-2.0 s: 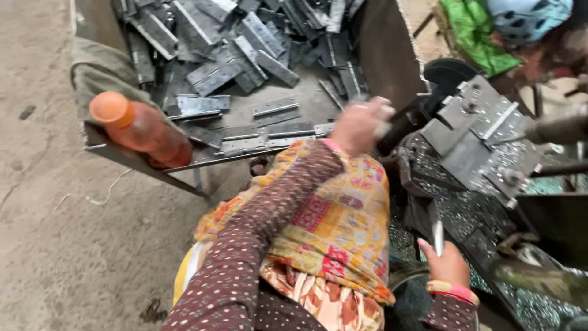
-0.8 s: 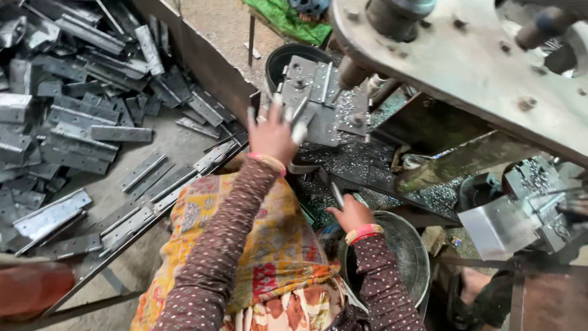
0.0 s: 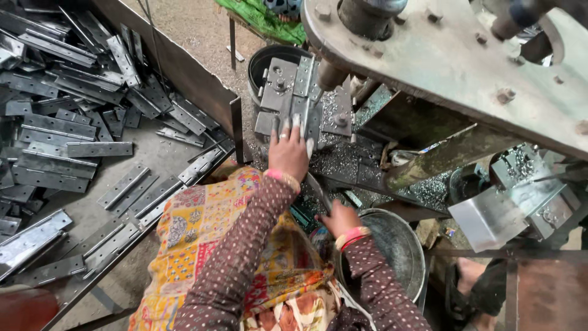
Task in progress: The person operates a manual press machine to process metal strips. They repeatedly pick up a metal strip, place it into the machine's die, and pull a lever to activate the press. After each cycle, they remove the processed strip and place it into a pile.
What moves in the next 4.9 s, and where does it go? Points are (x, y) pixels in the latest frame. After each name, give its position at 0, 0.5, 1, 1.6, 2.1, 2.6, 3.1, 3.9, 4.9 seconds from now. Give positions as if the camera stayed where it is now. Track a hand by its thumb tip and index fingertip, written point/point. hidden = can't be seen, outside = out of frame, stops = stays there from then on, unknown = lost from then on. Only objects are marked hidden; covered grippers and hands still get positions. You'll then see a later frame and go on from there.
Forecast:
metal press lever handle: (324, 200) (319, 202) (317, 204) (319, 202) (334, 190) (332, 191) (327, 188) (319, 204) (320, 197)
steel hinge strip: (303, 117) (303, 105) (306, 96) (307, 82) (309, 149) (287, 115) (304, 112) (304, 109) (306, 91)
left hand: (303, 146)/(299, 137) (301, 132)/(299, 128) (305, 128)/(300, 129) (299, 112)/(298, 109) (303, 169)/(305, 155) (309, 131)/(303, 118) (303, 139)/(299, 133) (300, 133)/(299, 126) (303, 122)/(302, 118)
right hand: (317, 216)/(335, 212) (314, 221)/(329, 221) (312, 219)/(328, 219) (311, 221)/(326, 220) (341, 177)/(356, 170) (341, 178)/(358, 170) (320, 195)/(340, 184) (317, 218)/(331, 213) (317, 214)/(332, 208)

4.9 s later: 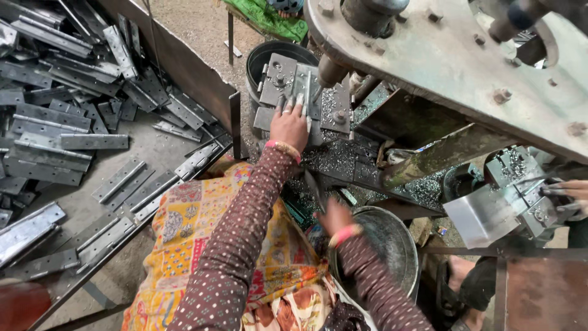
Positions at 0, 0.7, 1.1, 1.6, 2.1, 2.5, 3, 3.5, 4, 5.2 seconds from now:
metal press lever handle: (317, 197) (319, 204) (328, 191) (321, 190) (329, 199) (323, 197) (321, 199) (325, 191) stops
steel hinge strip: (44, 173) (44, 173) (44, 173) (39, 182) (154, 111) (291, 124) (305, 125) (304, 121) (306, 108) (304, 125)
left hand: (302, 122)/(301, 118) (304, 119)/(303, 119) (172, 149)/(168, 140) (67, 186)/(45, 202) (161, 136)/(149, 123) (299, 139)/(277, 117) (300, 147)/(297, 139) (302, 145)/(297, 141) (302, 136)/(300, 132) (303, 162)/(300, 156)
right hand: (314, 214)/(329, 208) (313, 222)/(326, 222) (325, 206)/(343, 206) (320, 206)/(337, 208) (321, 211)/(337, 210) (316, 213)/(334, 210) (313, 215)/(331, 211) (318, 208)/(338, 206) (318, 211)/(337, 207) (332, 184)/(347, 179)

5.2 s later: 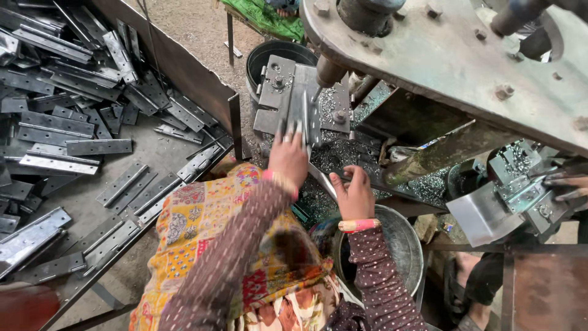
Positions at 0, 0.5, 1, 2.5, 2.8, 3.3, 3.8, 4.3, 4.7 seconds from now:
metal press lever handle: (325, 183) (325, 183) (329, 185) (322, 199) (320, 194) (327, 187) (336, 191) stops
steel hinge strip: (304, 117) (307, 114) (306, 124) (307, 94) (307, 94) (309, 79) stops
steel hinge strip: (60, 163) (60, 163) (60, 163) (60, 163) (60, 163) (60, 163) (60, 163) (67, 158) (110, 172)
left hand: (304, 154)/(301, 148) (313, 131)/(311, 124) (305, 144)/(299, 135) (307, 129)/(303, 126) (305, 127)/(301, 124) (303, 113)/(300, 115) (247, 122)/(242, 118) (62, 160)/(66, 148) (102, 177)/(105, 170)
right hand: (333, 176)/(348, 171) (346, 174)/(362, 166) (333, 179)/(350, 172) (316, 212)/(334, 208) (316, 212)/(331, 207) (321, 203)/(338, 198) (329, 204)/(346, 204) (330, 204)/(346, 205) (326, 203)/(340, 196)

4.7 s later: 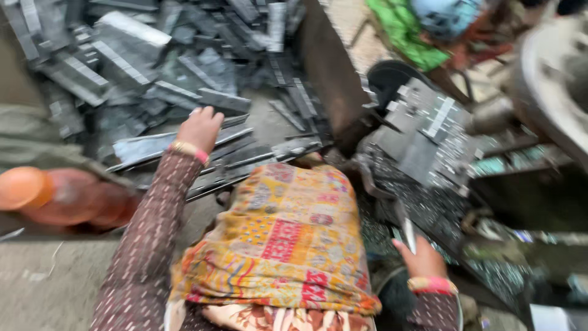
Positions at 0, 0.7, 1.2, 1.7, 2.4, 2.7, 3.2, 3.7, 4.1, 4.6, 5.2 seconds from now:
metal press lever handle: (409, 233) (400, 226) (382, 233) (377, 236) (385, 233) (380, 235) (416, 231) (416, 234) (419, 235) (412, 237) (406, 232)
steel hinge strip: (221, 124) (417, 164) (423, 151) (425, 144) (428, 130) (436, 121) (423, 163) (416, 162) (412, 173) (406, 164) (418, 154)
left hand: (214, 126)/(218, 121) (403, 192)/(397, 176) (404, 171)/(404, 163) (409, 165)/(406, 156) (410, 164)/(407, 157) (418, 147)/(411, 144) (408, 193)/(405, 180) (443, 172)/(447, 159) (411, 181)/(400, 159) (408, 171)/(402, 168) (405, 175)/(399, 172)
right hand: (396, 240)/(409, 238) (385, 239)/(405, 243) (373, 246)/(385, 250) (368, 249)/(380, 252) (371, 245)/(387, 246) (372, 247)/(387, 252) (427, 223)/(438, 225) (437, 229)/(453, 229) (436, 229)/(448, 229) (425, 229)/(438, 231) (411, 234)/(428, 236)

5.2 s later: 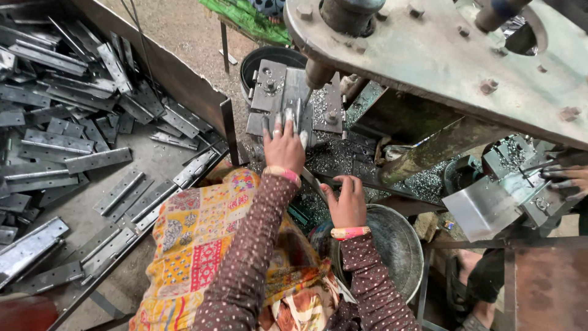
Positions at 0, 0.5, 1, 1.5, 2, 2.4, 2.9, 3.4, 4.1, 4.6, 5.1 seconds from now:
metal press lever handle: (319, 188) (319, 183) (319, 191) (314, 193) (315, 197) (316, 201) (327, 190) (330, 192) (318, 189) (317, 196) (319, 189)
steel hinge strip: (296, 118) (297, 107) (298, 107) (297, 101) (300, 94) (301, 83) (295, 81) stops
steel hinge strip: (98, 160) (98, 160) (98, 160) (98, 160) (98, 160) (98, 160) (98, 160) (122, 155) (252, 106) (295, 124) (295, 120)
left hand: (296, 140)/(292, 140) (296, 134)/(292, 134) (293, 136)/(291, 132) (296, 131)/(292, 131) (300, 127)/(295, 128) (299, 115)/(298, 115) (125, 149)/(124, 140) (108, 162)/(103, 157) (239, 117)/(231, 104) (292, 145)/(289, 136) (292, 143)/(289, 142)
right hand: (321, 188)/(339, 182) (317, 203)/(332, 193) (314, 205)/(329, 199) (314, 209)/(327, 202) (313, 217)/(328, 211) (314, 215)/(327, 216) (321, 205)/(336, 204) (321, 205)/(335, 205) (312, 206)/(330, 201) (310, 216)/(328, 210) (314, 210)/(329, 203)

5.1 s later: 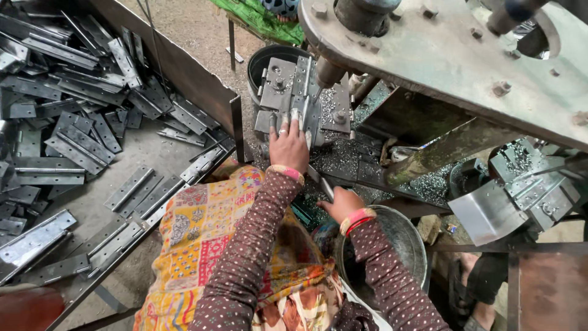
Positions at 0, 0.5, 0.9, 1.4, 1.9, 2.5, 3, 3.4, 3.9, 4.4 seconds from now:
metal press lever handle: (325, 187) (328, 183) (323, 196) (319, 199) (316, 205) (319, 197) (333, 187) (331, 188) (327, 187) (325, 183)
steel hinge strip: (304, 117) (304, 117) (305, 100) (307, 100) (305, 98) (306, 78) (306, 146) (281, 126) (303, 116) (302, 105)
left hand: (301, 140)/(298, 138) (306, 142)/(299, 136) (305, 127)/(300, 120) (303, 134)/(301, 129) (304, 127)/(301, 123) (299, 113)/(299, 110) (303, 170)/(306, 156) (312, 128)/(310, 118) (299, 143)/(297, 133) (298, 133)/(296, 125)
right hand: (321, 207)/(336, 200) (320, 199)/(339, 194) (318, 215)/(334, 212) (314, 214)/(329, 209) (313, 219)/(328, 220) (313, 215)/(328, 213) (341, 174)/(355, 167) (343, 175)/(357, 168) (322, 191)/(342, 181) (320, 203)/(336, 191)

